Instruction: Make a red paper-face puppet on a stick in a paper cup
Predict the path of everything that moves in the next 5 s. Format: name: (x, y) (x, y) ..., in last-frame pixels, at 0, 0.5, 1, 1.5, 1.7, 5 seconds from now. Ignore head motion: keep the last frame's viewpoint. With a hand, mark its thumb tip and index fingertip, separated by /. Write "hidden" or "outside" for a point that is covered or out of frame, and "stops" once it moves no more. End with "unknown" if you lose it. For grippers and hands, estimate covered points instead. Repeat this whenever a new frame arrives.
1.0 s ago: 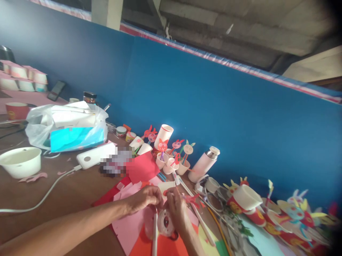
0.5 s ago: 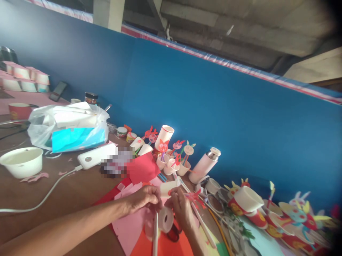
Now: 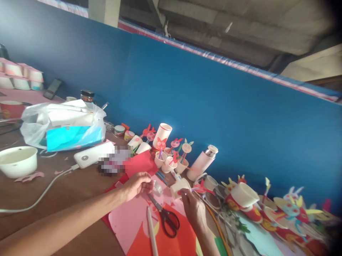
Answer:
roll of clear tape: (157, 188) (158, 190) (153, 185) (144, 184) (146, 181) (159, 180)
left hand: (151, 180)/(149, 178) (152, 180)/(150, 179) (150, 178)/(148, 179) (145, 171)/(144, 171) (143, 169)/(141, 170) (150, 182)/(148, 179)
right hand: (183, 194)/(180, 194) (187, 199)/(182, 194) (172, 220)/(169, 212) (175, 228)/(165, 223) (169, 218)/(164, 210) unknown

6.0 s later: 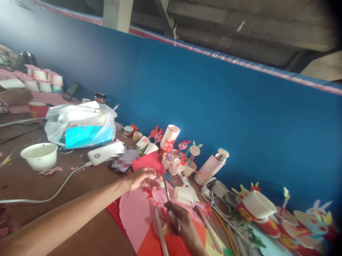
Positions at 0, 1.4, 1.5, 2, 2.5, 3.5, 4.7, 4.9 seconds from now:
white paper cup with red-face stick puppet: (185, 196) (185, 196) (185, 196) (185, 196) (185, 196) (191, 197) (191, 192) (189, 190)
black-handled scissors: (170, 206) (169, 213) stops
left hand: (156, 178)/(154, 176) (167, 196)/(167, 192) (167, 199)/(168, 195) (167, 207)/(169, 202) (167, 201)/(168, 198) (195, 208)/(194, 205) (181, 178)/(181, 178) (178, 176)/(178, 176)
right hand: (165, 211)/(164, 205) (178, 207)/(176, 200) (178, 208)/(174, 200) (176, 215)/(171, 214) (183, 214)/(179, 212) (216, 208)/(218, 201) (209, 207)/(219, 200) (201, 207)/(209, 196)

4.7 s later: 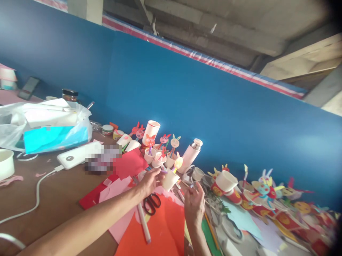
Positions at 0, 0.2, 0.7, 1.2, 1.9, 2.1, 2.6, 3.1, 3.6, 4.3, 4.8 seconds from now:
white paper cup with red-face stick puppet: (170, 181) (169, 179) (167, 176) (166, 175) (172, 188) (171, 187) (169, 186) (169, 182) (170, 186) (172, 187) (168, 194)
left hand: (161, 169)/(161, 170) (159, 168)/(158, 168) (155, 166)/(156, 166) (154, 162)/(157, 163) (162, 173)/(161, 174) (161, 173)/(160, 174) (160, 171)/(159, 172) (160, 171)/(158, 172) (160, 171)/(159, 171) (164, 173)/(162, 174) (174, 181)/(171, 181)
right hand: (186, 190)/(194, 182) (179, 192)/(186, 181) (173, 198)/(179, 182) (185, 191)/(196, 181) (182, 202)/(184, 189) (176, 224)/(174, 206) (181, 226)/(176, 212) (180, 233)/(174, 212) (182, 235)/(171, 217) (177, 210)/(174, 198) (174, 178)/(172, 169)

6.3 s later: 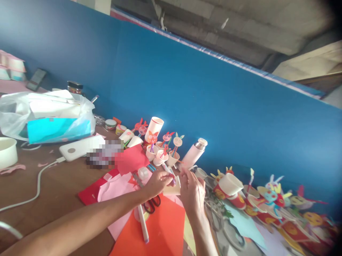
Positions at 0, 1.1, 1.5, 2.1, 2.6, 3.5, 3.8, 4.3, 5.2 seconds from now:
white paper cup with red-face stick puppet: (172, 187) (177, 183) (179, 184) (180, 183) (180, 183) (177, 175) (175, 178) (172, 181) (176, 184)
left hand: (173, 178)/(176, 181) (177, 182)/(181, 186) (178, 183)/(182, 187) (178, 185)/(182, 190) (178, 185)/(182, 190) (177, 177)/(180, 182) (177, 176)/(182, 180) (176, 173)/(179, 176) (178, 175)/(180, 174)
right hand: (186, 176)/(180, 169) (187, 175)/(187, 182) (185, 179)/(190, 186) (183, 181)/(188, 187) (181, 182)/(185, 181) (178, 182)/(175, 177) (179, 178)/(175, 177) (177, 176)/(174, 172) (183, 176)/(181, 175)

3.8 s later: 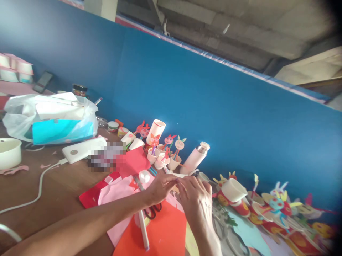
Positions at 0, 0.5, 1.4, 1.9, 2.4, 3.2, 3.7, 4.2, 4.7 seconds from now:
white paper cup with red-face stick puppet: (177, 182) (174, 185) (178, 189) (177, 192) (178, 191) (174, 194) (174, 198) stops
left hand: (179, 181)/(184, 185) (178, 178)/(181, 180) (180, 179)/(182, 178) (179, 182)/(178, 185) (176, 183)/(180, 186) (179, 183)/(176, 183) (178, 184)/(176, 187) (175, 184)/(174, 186) (173, 189)/(174, 189)

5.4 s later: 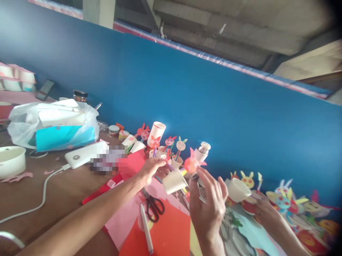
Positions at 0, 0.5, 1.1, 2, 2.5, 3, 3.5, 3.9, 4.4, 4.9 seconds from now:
white paper cup with red-face stick puppet: (174, 181) (170, 165) (175, 170) (182, 173) (179, 168) (168, 165) (171, 171) stops
left hand: (167, 163)/(168, 164) (157, 154)/(157, 154) (161, 159)/(163, 159) (171, 171)/(170, 175) (173, 170)/(172, 165) (168, 161)/(173, 160) (170, 165)/(176, 166) (171, 165)/(175, 166) (171, 167)/(176, 166) (173, 167)/(178, 168)

